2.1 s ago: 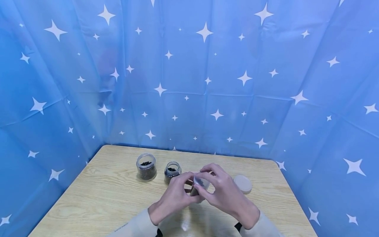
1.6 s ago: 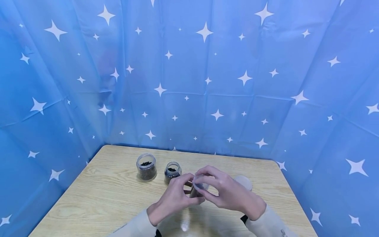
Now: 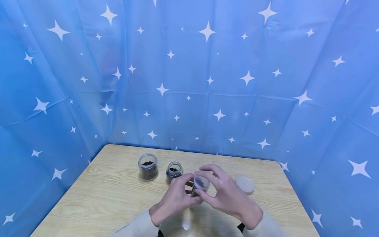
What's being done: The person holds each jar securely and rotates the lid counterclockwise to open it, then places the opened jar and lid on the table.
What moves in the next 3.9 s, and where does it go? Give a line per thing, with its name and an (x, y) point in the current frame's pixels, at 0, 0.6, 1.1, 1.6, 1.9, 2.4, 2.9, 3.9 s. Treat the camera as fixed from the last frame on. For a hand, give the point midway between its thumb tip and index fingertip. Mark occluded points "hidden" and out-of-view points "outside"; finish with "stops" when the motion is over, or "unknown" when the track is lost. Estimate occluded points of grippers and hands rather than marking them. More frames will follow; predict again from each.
right hand: (200, 183) (200, 182) (201, 182) (201, 183) (200, 185) (202, 191) (202, 191) (200, 183)

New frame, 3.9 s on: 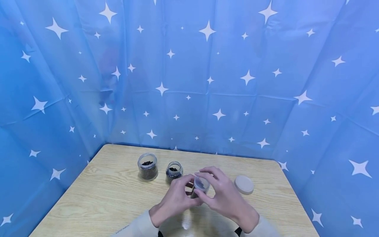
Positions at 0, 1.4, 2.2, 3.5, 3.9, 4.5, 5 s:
right hand: (200, 183) (202, 187) (205, 191) (203, 181) (202, 183) stops

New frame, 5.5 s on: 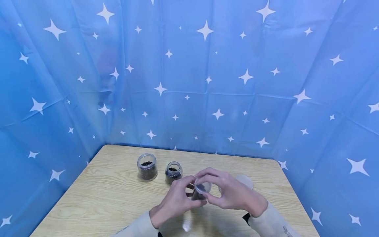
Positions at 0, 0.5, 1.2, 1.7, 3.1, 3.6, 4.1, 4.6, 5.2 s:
small clear jar with dark contents: (198, 192) (198, 192) (198, 192) (198, 191) (197, 192) (199, 191) (198, 186) (199, 184) (200, 188)
translucent plastic lid: (203, 186) (204, 186) (203, 184) (202, 184) (201, 186) (203, 185) (202, 177) (203, 175) (203, 179)
left hand: (209, 193) (210, 192) (209, 192) (208, 191) (209, 191) (210, 189) stops
right hand: (205, 191) (206, 192) (202, 186) (201, 186) (202, 191) (204, 189) (203, 179) (202, 175) (203, 180)

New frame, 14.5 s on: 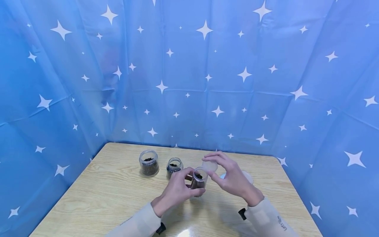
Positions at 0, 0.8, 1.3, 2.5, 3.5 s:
small clear jar with dark contents: (199, 180) (197, 180) (198, 179) (196, 175) (195, 172)
translucent plastic lid: (210, 166) (214, 167) (215, 173) (210, 181) (212, 183)
left hand: (207, 184) (205, 183) (206, 183) (204, 178) (203, 173)
right hand: (210, 167) (214, 167) (213, 174) (211, 183) (217, 179)

